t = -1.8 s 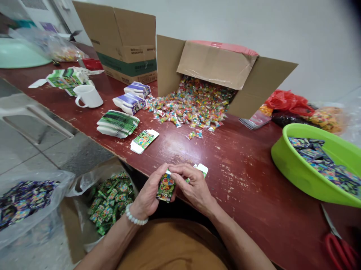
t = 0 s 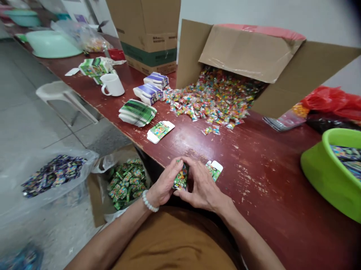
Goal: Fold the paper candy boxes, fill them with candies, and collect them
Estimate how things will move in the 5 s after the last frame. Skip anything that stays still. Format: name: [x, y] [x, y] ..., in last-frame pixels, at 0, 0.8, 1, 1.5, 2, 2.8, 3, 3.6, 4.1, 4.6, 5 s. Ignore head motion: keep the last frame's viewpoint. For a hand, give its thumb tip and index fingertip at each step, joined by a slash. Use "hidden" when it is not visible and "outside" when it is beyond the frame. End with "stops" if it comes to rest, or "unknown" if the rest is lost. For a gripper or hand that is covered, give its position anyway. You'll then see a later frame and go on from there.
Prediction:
green paper candy box: [213, 173] [213, 173] [209, 177] [209, 171] [197, 186] [193, 167] [198, 168] [195, 180] [190, 177] [186, 177] [186, 176]
left hand: [186, 162]/[189, 159] [141, 162]/[140, 152] [206, 176]/[199, 162] [208, 175]/[205, 171] [209, 200]/[211, 203] [208, 178]/[204, 174] [202, 170]/[193, 154] [197, 164]/[194, 166] [196, 161]/[196, 158] [189, 152]/[202, 159] [189, 152]/[200, 159]
right hand: [178, 190]/[180, 160] [212, 166]/[214, 156] [219, 163]/[220, 156] [218, 164]/[218, 158] [206, 168]/[201, 165] [205, 163]/[200, 167] [207, 159]/[204, 154] [203, 161]/[203, 167] [201, 162]/[200, 164] [195, 163]/[193, 163] [196, 165]/[192, 167]

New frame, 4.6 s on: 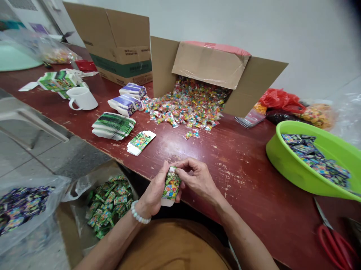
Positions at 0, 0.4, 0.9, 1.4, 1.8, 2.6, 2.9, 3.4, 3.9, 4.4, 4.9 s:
green paper candy box: [171, 186] [170, 185] [169, 186] [163, 175] [156, 167] [170, 176] [166, 174] [166, 179] [165, 179] [162, 179] [153, 185]
wrapped candy: [188, 135] [188, 135] [187, 136] [187, 146] [189, 151] hidden hidden hidden hidden hidden hidden
left hand: [169, 161]/[184, 165] [170, 161]/[183, 166] [176, 182]/[176, 173] [163, 168]/[156, 161] [158, 169]/[154, 160] [179, 178]/[181, 166] [169, 162]/[175, 164] [168, 159]/[178, 167] [165, 159]/[175, 162] [163, 163]/[166, 164] [155, 165]/[162, 168]
right hand: [176, 170]/[175, 170] [176, 172]/[174, 176] [185, 141]/[185, 134] [188, 144]/[187, 143] [187, 148]/[190, 148] [173, 157]/[176, 160] [179, 155]/[177, 152] [173, 163]/[170, 167] [169, 166]/[169, 166] [162, 192]/[161, 166] [149, 197]/[149, 170]

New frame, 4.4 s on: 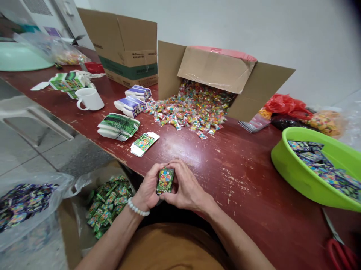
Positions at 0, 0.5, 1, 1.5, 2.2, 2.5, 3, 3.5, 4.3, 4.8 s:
green paper candy box: [165, 181] [156, 187] hidden hidden hidden hidden hidden hidden hidden hidden
green paper candy box: [144, 143] [144, 143] [144, 143] [147, 142] [169, 178] [168, 185] [168, 181] [175, 177] [176, 187] [175, 185]
left hand: [167, 165]/[169, 166] [158, 167]/[165, 170] [117, 178]/[114, 170] [150, 150]/[142, 140] [175, 182]/[179, 178] [173, 195]/[183, 191] [180, 183]/[181, 186] [175, 176]/[165, 161] [176, 175]/[173, 174] [175, 171]/[173, 166]
right hand: [165, 195]/[164, 169] [151, 200]/[153, 172] [171, 178]/[168, 169] [169, 178]/[167, 172] [179, 165]/[177, 160] [177, 171]/[173, 158] [174, 176]/[172, 163] [181, 168]/[183, 159] [181, 168]/[183, 163] [182, 168]/[182, 169]

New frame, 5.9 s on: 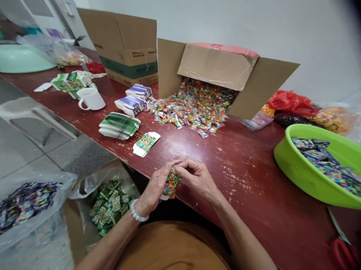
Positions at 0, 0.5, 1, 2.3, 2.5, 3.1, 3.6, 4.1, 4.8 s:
green paper candy box: [171, 183] [175, 181] [146, 209] [171, 179] [170, 176] [168, 183] [167, 183] [168, 183] [164, 182]
wrapped candy: [202, 133] [201, 132] [198, 142] hidden hidden hidden hidden hidden hidden
left hand: [171, 163]/[181, 162] [179, 175]/[179, 170] [144, 211]/[148, 200] [177, 181]/[177, 169] [176, 181]/[177, 169] [172, 170]/[176, 168] [166, 161]/[173, 164] [172, 165]/[179, 162] [167, 168]/[172, 164]
right hand: [176, 170]/[175, 173] [198, 138]/[197, 131] [203, 134]/[200, 138] [188, 151]/[186, 147] [185, 156]/[185, 151] [173, 171]/[173, 170] [175, 172]/[171, 175] [172, 172]/[172, 173] [165, 181]/[164, 172]

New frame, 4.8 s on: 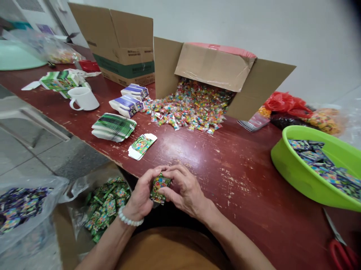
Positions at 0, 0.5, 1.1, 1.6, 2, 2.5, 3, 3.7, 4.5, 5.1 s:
green paper candy box: [160, 188] [158, 189] [159, 189] [162, 194] [78, 206] hidden hidden hidden hidden hidden
green paper candy box: [142, 145] [142, 145] [142, 145] [142, 145] [142, 145] [143, 146] [143, 146] [166, 208] [173, 197] [177, 193]
left hand: [163, 172]/[169, 168] [160, 166]/[165, 166] [160, 169]/[165, 167] [167, 177]/[169, 175] [79, 190]/[73, 181] [147, 154]/[138, 143] [143, 154]/[135, 142] [169, 221]/[184, 219] unknown
right hand: [161, 188]/[160, 178] [160, 200]/[154, 169] [158, 205]/[156, 171] [161, 208]/[157, 177] [167, 194]/[171, 169] [167, 194]/[166, 183] [170, 188]/[167, 178] [175, 182]/[172, 181] [181, 194]/[179, 186] [190, 203]/[183, 192]

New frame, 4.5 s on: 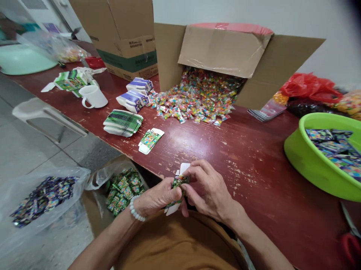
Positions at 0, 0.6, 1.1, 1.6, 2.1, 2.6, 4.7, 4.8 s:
green paper candy box: [179, 187] [183, 184] [185, 161] [189, 164] [188, 169] [189, 165] hidden hidden
right hand: [186, 185]/[183, 178] [194, 194]/[188, 184] [192, 158]/[192, 166] [193, 155]/[195, 151] [191, 153]/[193, 152] [195, 149]/[192, 152] [185, 121]/[185, 118] [188, 126]/[187, 123]

